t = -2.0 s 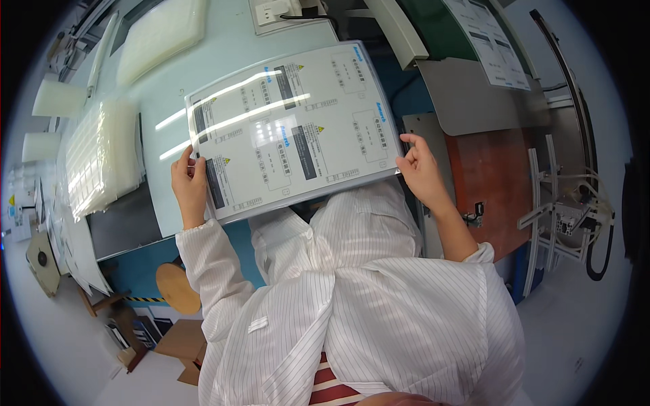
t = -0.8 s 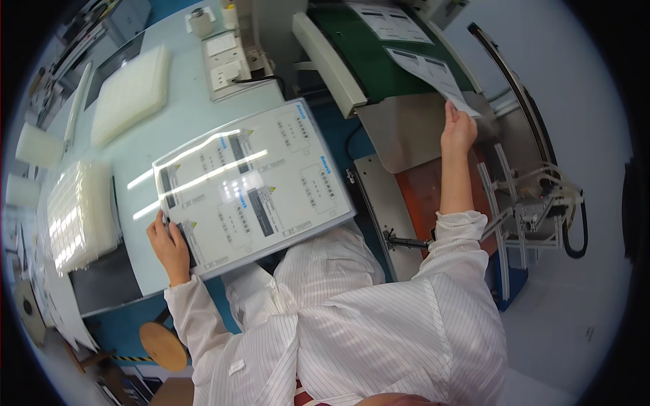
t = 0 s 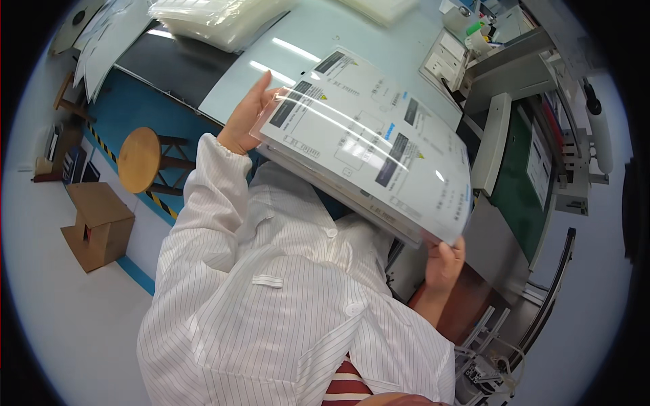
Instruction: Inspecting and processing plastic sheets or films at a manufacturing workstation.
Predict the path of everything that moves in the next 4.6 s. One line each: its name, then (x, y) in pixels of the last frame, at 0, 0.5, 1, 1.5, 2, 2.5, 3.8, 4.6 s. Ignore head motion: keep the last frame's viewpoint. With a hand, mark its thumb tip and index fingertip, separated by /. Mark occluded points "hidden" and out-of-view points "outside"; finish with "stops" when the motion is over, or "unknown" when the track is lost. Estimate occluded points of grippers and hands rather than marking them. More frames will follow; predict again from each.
printed plastic sheet: (539, 162) (539, 162) (539, 162) (539, 162) (539, 162) (539, 162) (539, 162) (524, 244)
left hand: (276, 80)/(303, 91) (292, 113)/(292, 98) (287, 114)/(288, 97) (288, 102)/(288, 85) (288, 100)/(288, 83) (288, 100)/(289, 84) (288, 102)/(289, 87) (292, 100)/(294, 86)
right hand: (446, 244)/(448, 225) (416, 241)/(413, 250) (415, 244)/(414, 257) (491, 249)/(489, 248) (503, 267)/(496, 262) (507, 264)/(499, 259) (504, 230)/(508, 233) (499, 282)/(499, 281)

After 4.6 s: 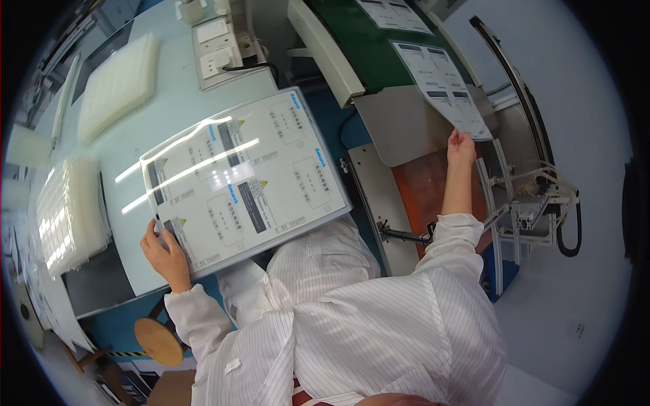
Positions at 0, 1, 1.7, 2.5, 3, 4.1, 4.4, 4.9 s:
printed plastic sheet: (443, 84) (228, 190) (238, 178) (241, 175) (241, 175) (241, 175) (241, 175) hidden
printed plastic sheet: (393, 12) (393, 12) (393, 12) (393, 12) (393, 12) (415, 23) (288, 50) (242, 180)
left hand: (162, 231)/(152, 221) (164, 242)/(169, 237) (170, 251)/(168, 256) (164, 232)/(155, 229) (161, 233)/(152, 227) (166, 231)/(156, 226) (150, 241)/(157, 229) (170, 243)/(170, 244)
right hand: (462, 131)/(461, 130) (343, 193)/(341, 188) (344, 189)/(354, 200) (409, 130)/(409, 127) (448, 117)/(441, 120) (459, 70)/(455, 33) (421, 128)/(391, 76) (348, 183)/(349, 194)

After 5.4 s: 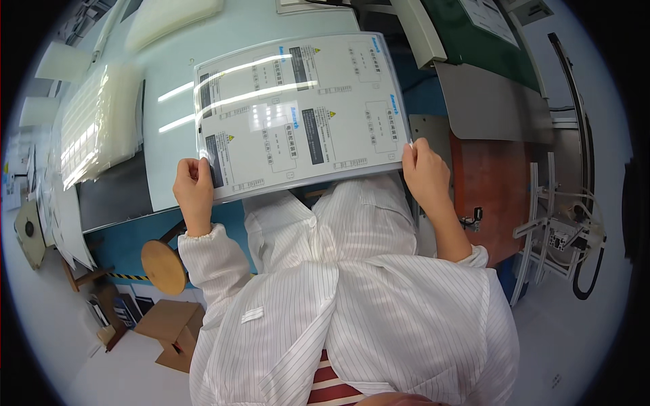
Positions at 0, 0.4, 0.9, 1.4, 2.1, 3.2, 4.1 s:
printed plastic sheet: (490, 15) (490, 15) (490, 15) (490, 15) (516, 58) (278, 122) (311, 118)
left hand: (203, 159)/(202, 167) (206, 160)/(198, 166) (204, 141)/(190, 136) (205, 140)/(191, 133) (204, 140)/(190, 132) (174, 161)/(194, 147) (204, 151)/(201, 146)
right hand: (408, 149)/(415, 158) (412, 146)/(423, 153) (499, 103)/(492, 101) (519, 112)/(512, 113) (515, 103)/(510, 104) (423, 124)/(404, 101) (408, 155)/(406, 145)

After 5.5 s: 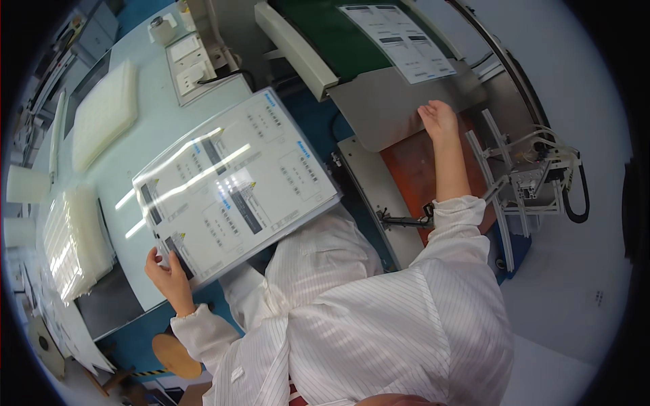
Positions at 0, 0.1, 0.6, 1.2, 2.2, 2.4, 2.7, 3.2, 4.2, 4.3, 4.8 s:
printed plastic sheet: (400, 40) (400, 40) (400, 40) (419, 65) (417, 64) (422, 67) (389, 42) (183, 138) (234, 188) stops
printed plastic sheet: hidden hidden (355, 3) (355, 3) (355, 3) (355, 3) (355, 3) (355, 3) (355, 3) (355, 3) (425, 67)
left hand: (170, 253)/(157, 248) (170, 254)/(155, 247) (172, 254)/(156, 244) (176, 249)/(159, 242) (172, 251)/(157, 242) (172, 251)/(157, 242) (173, 251)/(157, 243) (144, 256)/(163, 236) (165, 240)/(152, 231) (166, 240)/(151, 231) (160, 240)/(148, 233)
right hand: (430, 99)/(426, 101) (432, 98)/(426, 101) (442, 96)/(439, 101) (436, 89)/(452, 89) (436, 112)/(440, 118) (440, 111)/(443, 115) (431, 51)/(430, 51) (374, 128)/(324, 98) (336, 190)/(348, 192) (344, 181)/(355, 183) (435, 117)/(437, 123)

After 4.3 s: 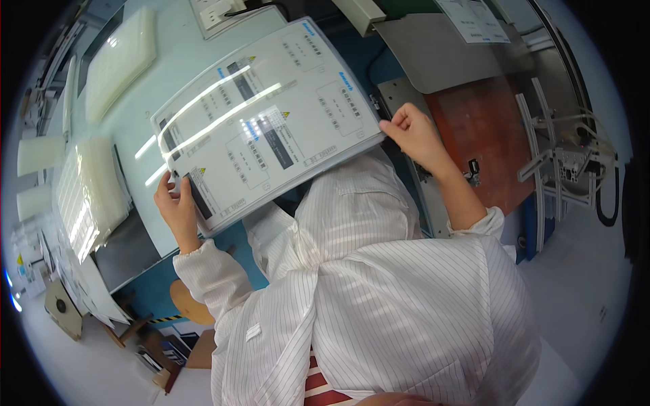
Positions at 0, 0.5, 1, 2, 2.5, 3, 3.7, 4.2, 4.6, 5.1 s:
printed plastic sheet: (472, 15) (476, 21) outside (273, 121) (265, 117) (267, 124) stops
left hand: (185, 179)/(169, 171) (179, 180)/(166, 173) (183, 181)/(169, 175) (176, 185)/(185, 170) (185, 195)/(182, 190) (192, 193)/(176, 188) (183, 185)/(170, 180) stops
right hand: (388, 120)/(399, 123) (482, 73)/(484, 79) (500, 28)/(503, 28) (408, 126)/(400, 117) (378, 129)/(386, 130) (405, 98)/(410, 95) (485, 49)/(478, 51) (487, 43)/(480, 49) (486, 40)/(478, 45) (475, 41)/(474, 41)

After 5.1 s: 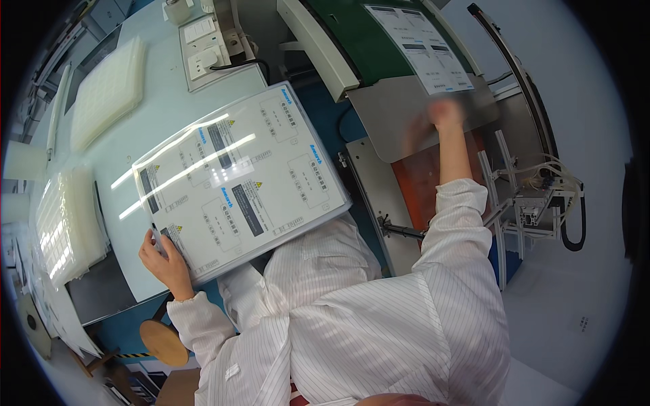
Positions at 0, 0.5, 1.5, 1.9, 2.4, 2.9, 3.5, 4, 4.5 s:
printed plastic sheet: (422, 47) (422, 47) (439, 88) (434, 72) (264, 116) (232, 186) (236, 180) stops
left hand: (162, 237)/(150, 231) (162, 237)/(150, 231) (160, 237)/(149, 231) (161, 235)/(149, 229) (154, 238)/(158, 227) (171, 255)/(172, 249) (171, 258)/(164, 252) (161, 235)/(148, 228) (161, 234)/(147, 228)
right hand: (443, 99)/(442, 98) (448, 86)/(444, 91) (441, 124)/(462, 130) (444, 108)/(443, 108) (396, 168)/(375, 135) (340, 178)/(338, 165) (337, 183)/(344, 168) (408, 122)/(410, 114) (431, 118)/(434, 116)

